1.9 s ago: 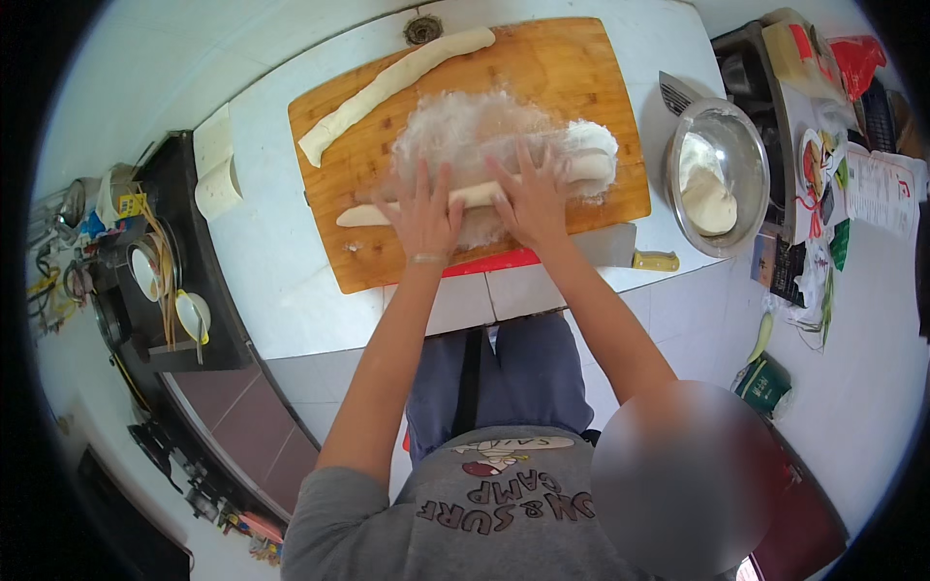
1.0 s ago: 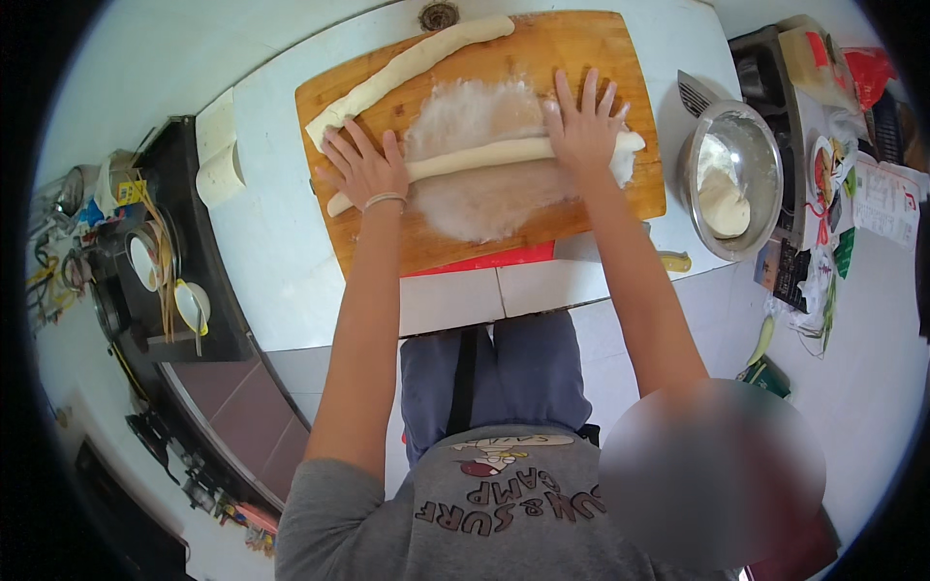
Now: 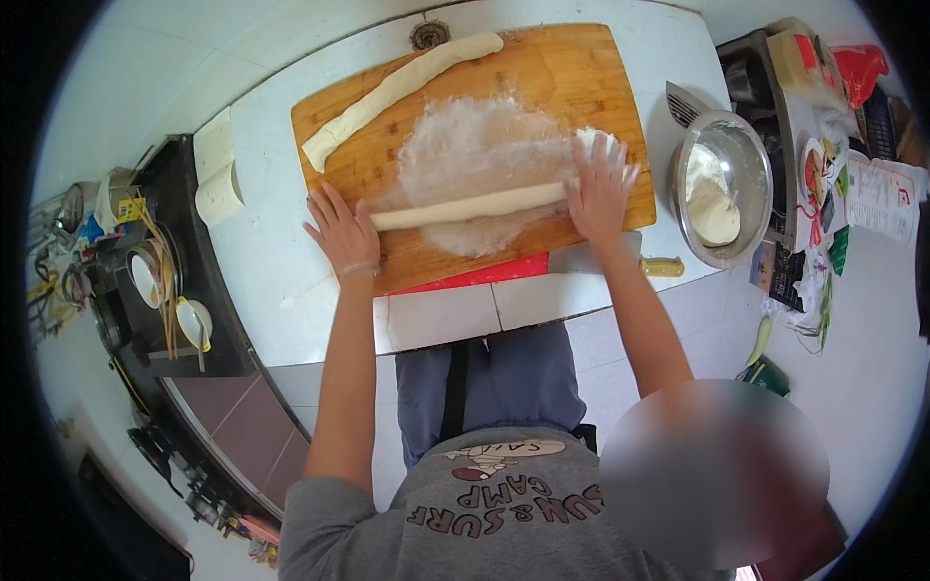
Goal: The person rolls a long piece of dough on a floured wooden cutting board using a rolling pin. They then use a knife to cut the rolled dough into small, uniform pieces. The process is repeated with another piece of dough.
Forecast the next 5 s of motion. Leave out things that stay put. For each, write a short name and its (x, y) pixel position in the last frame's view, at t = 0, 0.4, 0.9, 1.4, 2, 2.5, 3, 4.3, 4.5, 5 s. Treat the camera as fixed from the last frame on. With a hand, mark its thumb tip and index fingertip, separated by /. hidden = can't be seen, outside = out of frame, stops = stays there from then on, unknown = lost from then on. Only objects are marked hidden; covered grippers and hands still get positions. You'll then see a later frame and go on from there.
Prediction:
smooth round dough rope: (477, 206) (475, 173) (482, 181) (479, 201) (481, 197) (476, 205) (467, 201) (472, 228) (470, 219) (475, 227)
left hand: (361, 202)/(324, 186) (452, 121)/(423, 89) (426, 154)/(398, 126) (402, 188)/(368, 161) (365, 191)/(328, 172) (317, 215)/(286, 200) (357, 171)/(335, 147) (446, 233)/(443, 203) (434, 213)/(422, 184) (406, 237)/(390, 208)
right hand: (567, 179)/(579, 141) (493, 114)/(503, 74) (533, 135)/(538, 100) (553, 163)/(561, 126) (569, 150)/(580, 114) (576, 166)/(586, 127) (594, 175)/(574, 154) (485, 225)/(475, 196) (489, 207)/(487, 178) (520, 233)/(519, 198)

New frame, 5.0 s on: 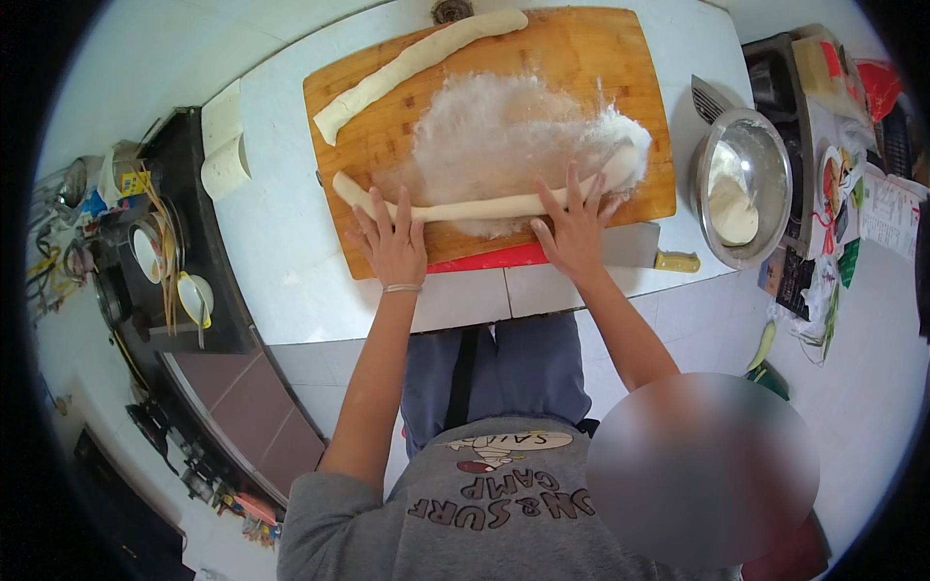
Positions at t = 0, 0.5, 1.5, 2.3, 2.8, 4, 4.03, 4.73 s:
smooth round dough rope: (490, 209) (486, 166) (486, 187) (486, 186) (483, 187) (453, 156) (453, 160) (452, 186)
flattish cut dough strip: (411, 60) (411, 60) (429, 49) (504, 33) stops
left hand: (417, 216)/(403, 185) (383, 159)/(350, 137) (355, 109)/(356, 85) (371, 191)/(331, 183) (456, 200)/(475, 171) (461, 114)/(445, 77) (462, 131)/(449, 93) (440, 177)/(438, 141)
right hand: (537, 217)/(537, 182) (557, 139)/(571, 99) (504, 40)/(485, 16) (626, 167)/(620, 130) (625, 161)/(607, 143) (522, 102)/(532, 63) (522, 115)/(530, 76) (542, 148)/(550, 111)

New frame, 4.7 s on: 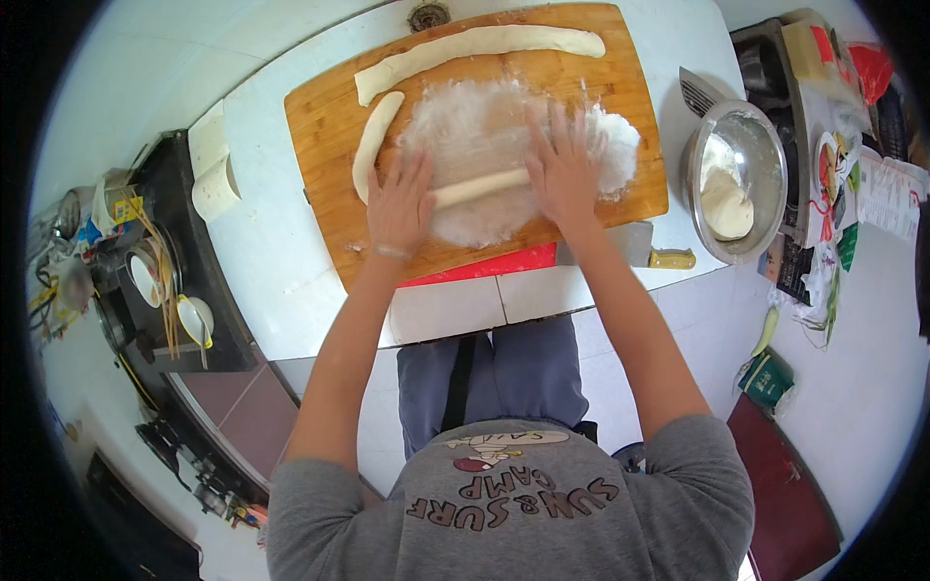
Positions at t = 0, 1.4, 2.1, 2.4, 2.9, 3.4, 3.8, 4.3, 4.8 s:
smooth round dough rope: (440, 196) (440, 237) (442, 213) (441, 193) (434, 172) (432, 193) (428, 197) (435, 181) (432, 171)
left hand: (427, 189)/(423, 152) (481, 236)/(478, 198) (440, 197)/(424, 158) (423, 177)/(413, 140) (396, 146)/(389, 112) (383, 182)/(382, 148) (468, 168)/(458, 131) (427, 139)/(407, 104) (400, 140)/(384, 105)
right hand: (529, 154)/(535, 115) (511, 231)/(512, 193) (530, 192)/(541, 151) (533, 154)/(545, 114) (552, 105)/(568, 73) (556, 147)/(576, 112) (496, 162)/(501, 121) (520, 127)/(530, 89) (539, 124)/(551, 86)

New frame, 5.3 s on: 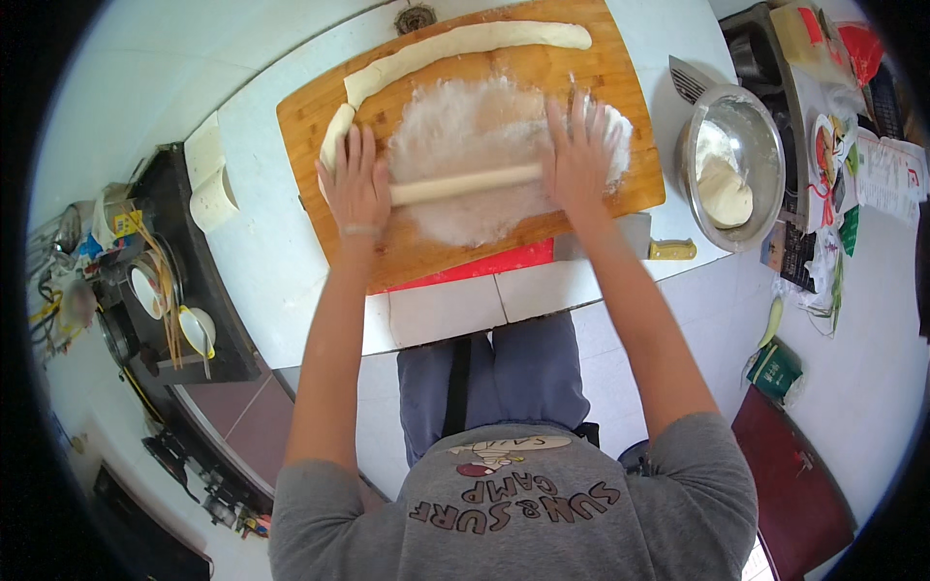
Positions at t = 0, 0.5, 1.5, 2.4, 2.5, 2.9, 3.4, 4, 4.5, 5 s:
smooth round dough rope: (423, 190) (421, 196) (423, 205) (422, 172) (424, 174) (422, 194) (417, 208) (418, 222) (420, 210) (412, 197)
left hand: (380, 167)/(370, 132) (375, 192)/(369, 157) (431, 190)/(417, 153) (383, 141)/(365, 108) (385, 147)/(369, 114) (376, 179)/(367, 144) (449, 175)/(437, 139) (432, 210)/(420, 173) (406, 194)/(394, 158) (374, 181)/(368, 147)
right hand: (544, 145)/(551, 108) (551, 159)/(562, 124) (509, 162)/(515, 123) (538, 116)/(547, 79) (540, 111)/(549, 74) (554, 151)/(567, 113) (453, 184)/(455, 142) (487, 193)/(485, 153) (496, 177)/(497, 139) (494, 171)/(495, 132)

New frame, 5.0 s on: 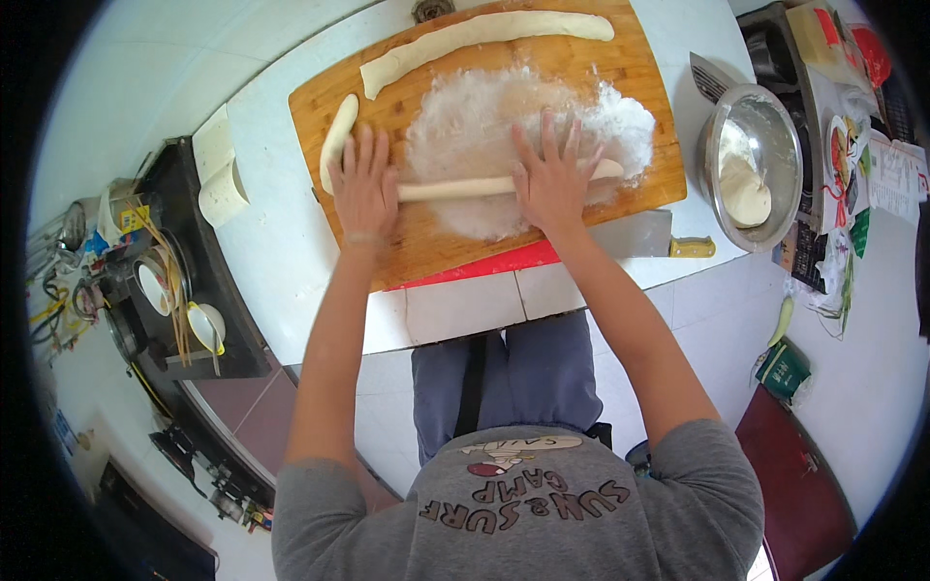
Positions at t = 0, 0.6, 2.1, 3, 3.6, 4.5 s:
smooth round dough rope: (432, 190) (435, 159) (446, 200) (432, 170) (431, 164) (445, 187)
left hand: (392, 174)/(385, 139) (387, 121)/(372, 85) (484, 195)/(478, 162) (401, 110)/(386, 77) (387, 147)/(378, 115) (329, 145)/(326, 160)
right hand: (516, 166)/(518, 126) (513, 108)/(524, 66) (482, 202)/(483, 162) (463, 119)/(470, 78) (455, 136)/(451, 100) (537, 170)/(523, 153)

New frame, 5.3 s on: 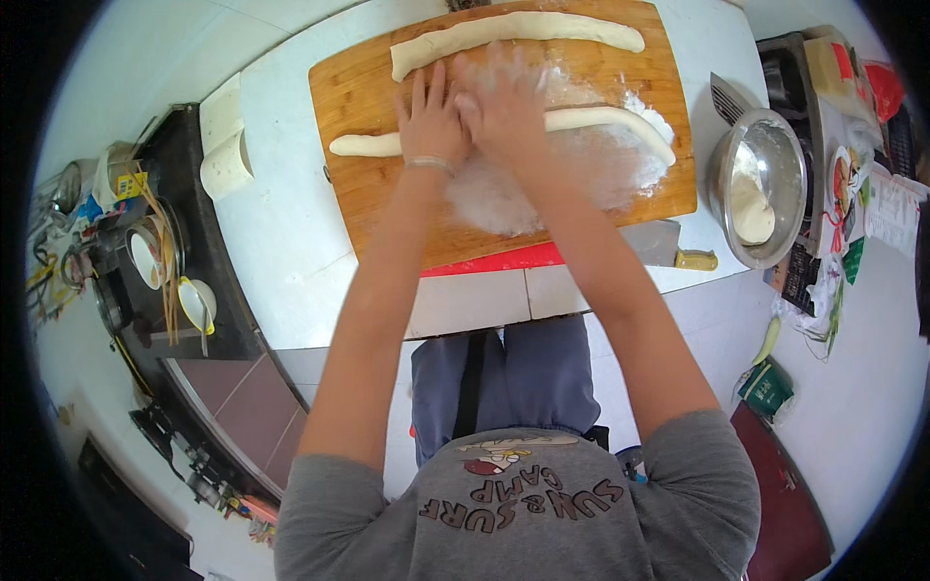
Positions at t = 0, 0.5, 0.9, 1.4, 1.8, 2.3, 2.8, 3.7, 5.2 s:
smooth round dough rope: (516, 123) (508, 114) (508, 147) (533, 121) (549, 110) (542, 138) (542, 150) (529, 132) (519, 95)
left hand: (465, 108)/(458, 78) (412, 108)/(397, 77) (401, 154)/(386, 123) (398, 155)/(395, 135) (468, 101)/(452, 84) (452, 149)/(433, 114) (407, 185)/(387, 152) (397, 190)/(387, 160) (371, 101)/(347, 82)
right hand: (468, 105)/(473, 66) (485, 84)/(488, 49) (514, 137)/(516, 102) (603, 121)/(599, 103) (627, 100)/(644, 79) (527, 133)/(530, 94) (554, 132)/(558, 95) (564, 128)/(555, 97) (525, 57)/(531, 20)

